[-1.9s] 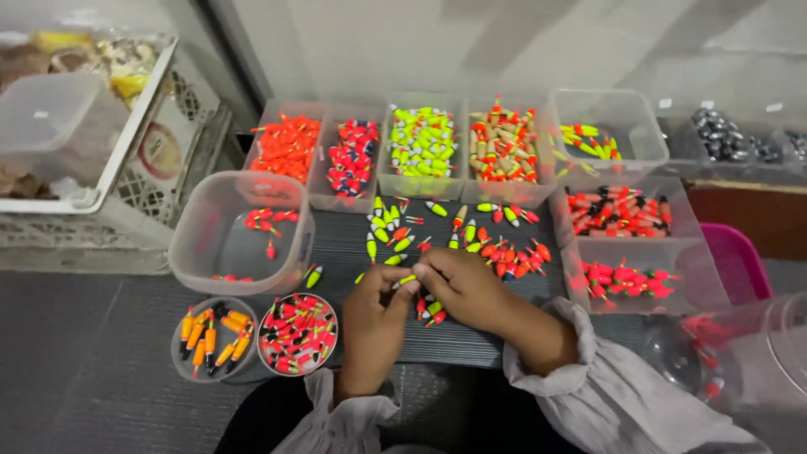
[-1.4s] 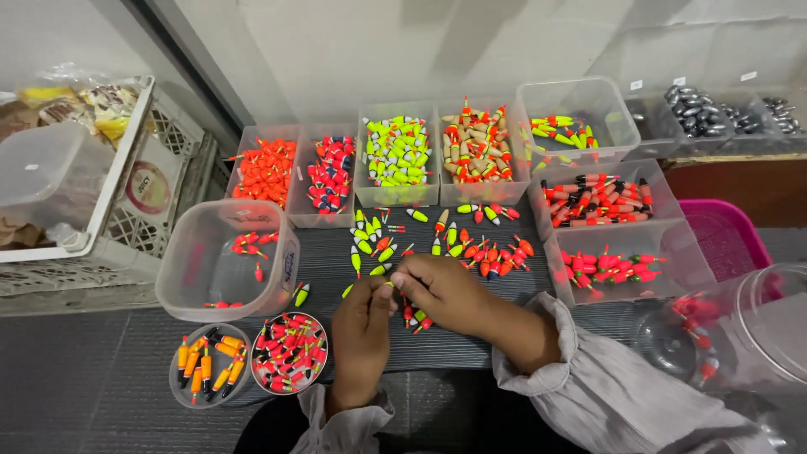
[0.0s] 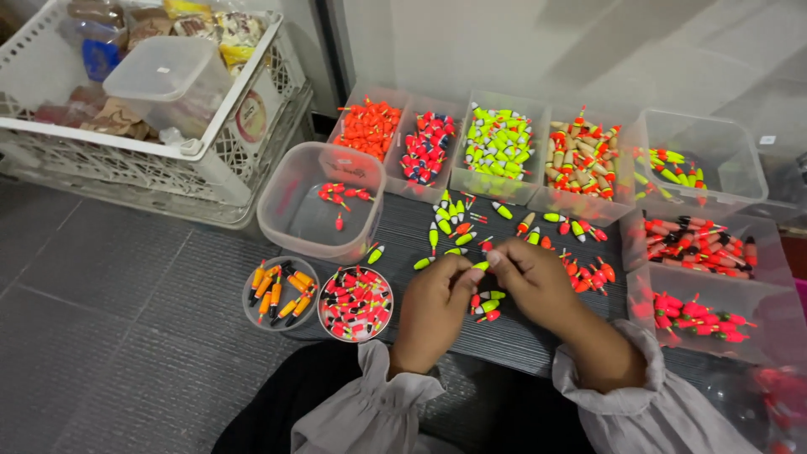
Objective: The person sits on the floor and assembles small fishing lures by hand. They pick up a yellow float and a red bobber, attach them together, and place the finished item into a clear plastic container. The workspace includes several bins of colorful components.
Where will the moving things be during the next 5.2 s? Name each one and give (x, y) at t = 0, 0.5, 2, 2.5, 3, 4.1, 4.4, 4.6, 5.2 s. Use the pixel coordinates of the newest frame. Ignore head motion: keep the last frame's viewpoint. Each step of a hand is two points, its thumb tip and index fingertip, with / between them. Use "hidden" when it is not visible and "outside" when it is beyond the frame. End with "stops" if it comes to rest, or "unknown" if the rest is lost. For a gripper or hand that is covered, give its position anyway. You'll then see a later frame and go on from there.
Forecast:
yellow float with white ends: (502, 209) (502, 209) (502, 209) (502, 209) (493, 228) (470, 257) stops
left hand: (476, 269)/(476, 275) (469, 268)/(472, 282) (474, 272)/(469, 264) (460, 269)/(458, 283) (444, 258)/(431, 238) (450, 263)/(453, 264) stops
right hand: (492, 254)/(491, 271) (500, 250)/(501, 275) (498, 245)/(498, 268) (516, 173)/(526, 169) (491, 240)/(494, 226) (486, 218)/(459, 193) (492, 201)/(484, 196) (536, 211)/(529, 208) (528, 229)/(507, 202)

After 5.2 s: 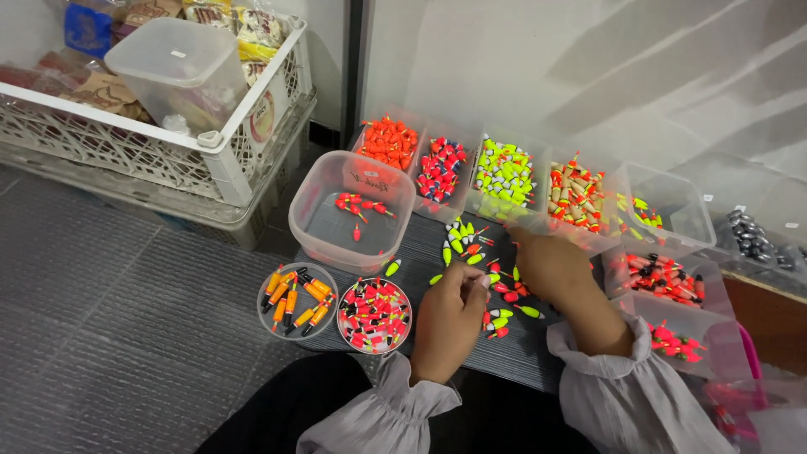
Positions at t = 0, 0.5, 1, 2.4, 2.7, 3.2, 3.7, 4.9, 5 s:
right hand: (534, 255)/(511, 229) (517, 243)/(505, 235) (509, 241)/(513, 244) (507, 279)/(504, 269) (513, 280)/(514, 273) (515, 279)/(514, 278) (505, 282)/(505, 275) (500, 272)/(497, 279) (502, 272)/(500, 276)

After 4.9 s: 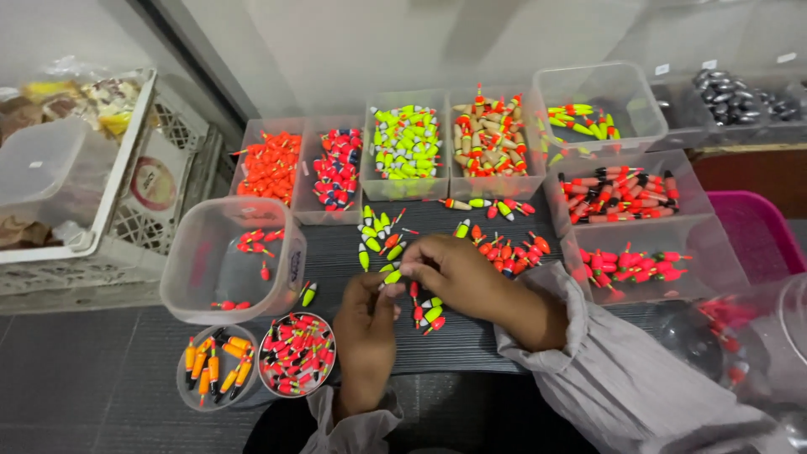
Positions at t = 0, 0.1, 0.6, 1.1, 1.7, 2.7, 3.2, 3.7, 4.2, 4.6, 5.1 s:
small orange-red bobber: hidden hidden hidden hidden hidden hidden hidden (402, 281) (398, 281) (397, 283) (379, 285)
left hand: (386, 290)/(390, 280) (392, 286)/(389, 278) (385, 284)/(391, 278) (391, 284)/(395, 280) (390, 287)/(392, 281) (377, 282)/(374, 262) (384, 287)/(385, 266) (390, 282)/(393, 271) (401, 283)/(406, 276) (399, 286)/(404, 279) (360, 282)/(385, 298)
right hand: (405, 266)/(406, 272) (404, 266)/(404, 271) (403, 265)/(408, 269) (404, 269)/(409, 271) (407, 267)/(407, 272) (435, 154)/(434, 156) (469, 235)/(485, 246) (406, 292)/(406, 279) (411, 287)/(409, 283) (410, 277)/(418, 294) (444, 239)/(440, 247)

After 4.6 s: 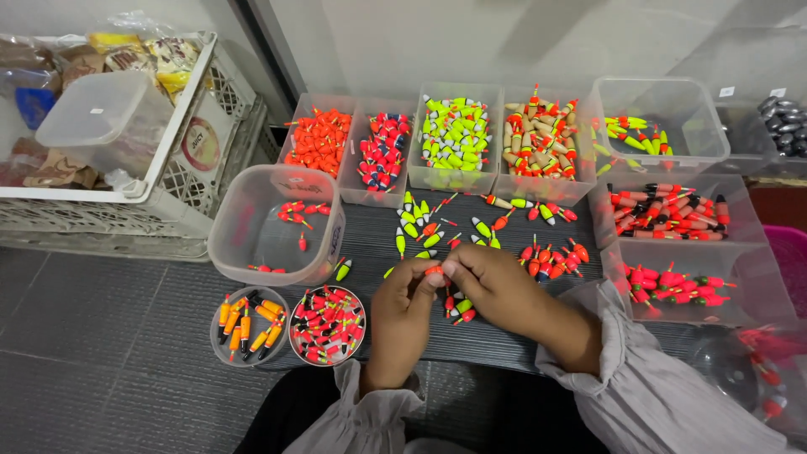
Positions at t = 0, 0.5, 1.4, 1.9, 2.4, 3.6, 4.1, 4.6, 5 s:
small orange-red bobber: (434, 270) (416, 269) (424, 270) stops
left hand: (438, 273)/(441, 267) (399, 264)/(419, 283) (409, 266)/(428, 278) (429, 275)/(430, 260) (420, 269)/(435, 266) (424, 268)/(426, 258) (414, 265)/(425, 270) (420, 268)/(421, 258) (422, 275)/(421, 264)
right hand: (447, 266)/(452, 284) (486, 232)/(480, 240) (457, 240)/(459, 234) (460, 248)/(449, 234) (451, 262)/(446, 251) (437, 268)/(437, 262) (439, 264)/(438, 259) (438, 265)/(443, 264) (439, 265)/(444, 269)

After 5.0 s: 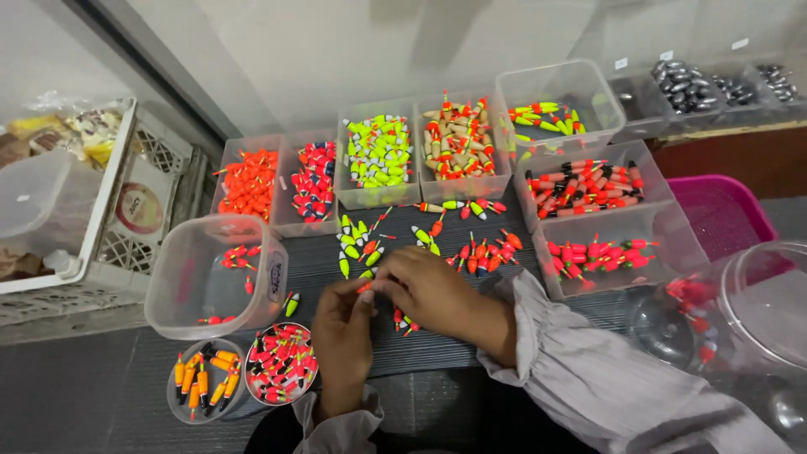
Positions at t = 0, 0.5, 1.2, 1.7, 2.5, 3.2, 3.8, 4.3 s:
small orange-red bobber: (366, 288) (370, 289) (314, 214) (271, 154) (319, 219) (360, 274) (374, 283) (379, 288)
left hand: (367, 294)/(365, 283) (375, 293)/(370, 287) (250, 226)/(233, 209) (283, 159)/(277, 154) (504, 234)/(506, 231) (366, 279)/(357, 270) (373, 286)/(370, 277) (366, 287)/(379, 290)
right hand: (374, 283)/(383, 285) (378, 283)/(387, 285) (384, 273)/(383, 259) (366, 307)/(369, 290) (409, 287)/(413, 276) (385, 288)/(385, 272) (386, 288)/(381, 279) (387, 282)/(393, 288)

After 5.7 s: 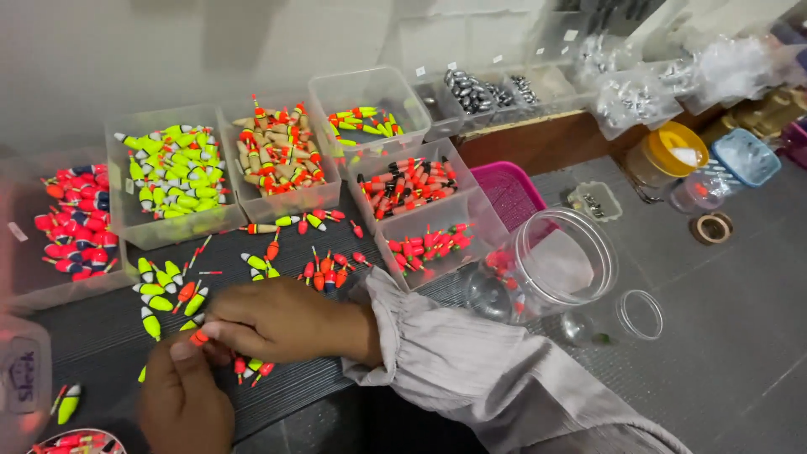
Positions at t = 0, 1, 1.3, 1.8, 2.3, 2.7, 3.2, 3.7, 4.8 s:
small orange-red bobber: (199, 338) (208, 336) (202, 344) (203, 338) (207, 337) (199, 345) (206, 336) (198, 344) (218, 337)
left hand: (176, 342)/(214, 349) (206, 336)/(202, 332) (173, 353)/(200, 333) (204, 337)/(202, 334) (196, 343)/(212, 346) (167, 353)/(198, 329) (206, 341)/(218, 332) (195, 351)/(188, 337) (223, 341)/(218, 336)
right hand: (212, 330)/(229, 343) (220, 325)/(229, 330) (218, 334)/(217, 333) (217, 328)/(230, 333) (216, 330)/(230, 337) (215, 337)/(206, 330) (214, 328)/(226, 336) (215, 324)/(228, 336) (219, 322)/(259, 326)

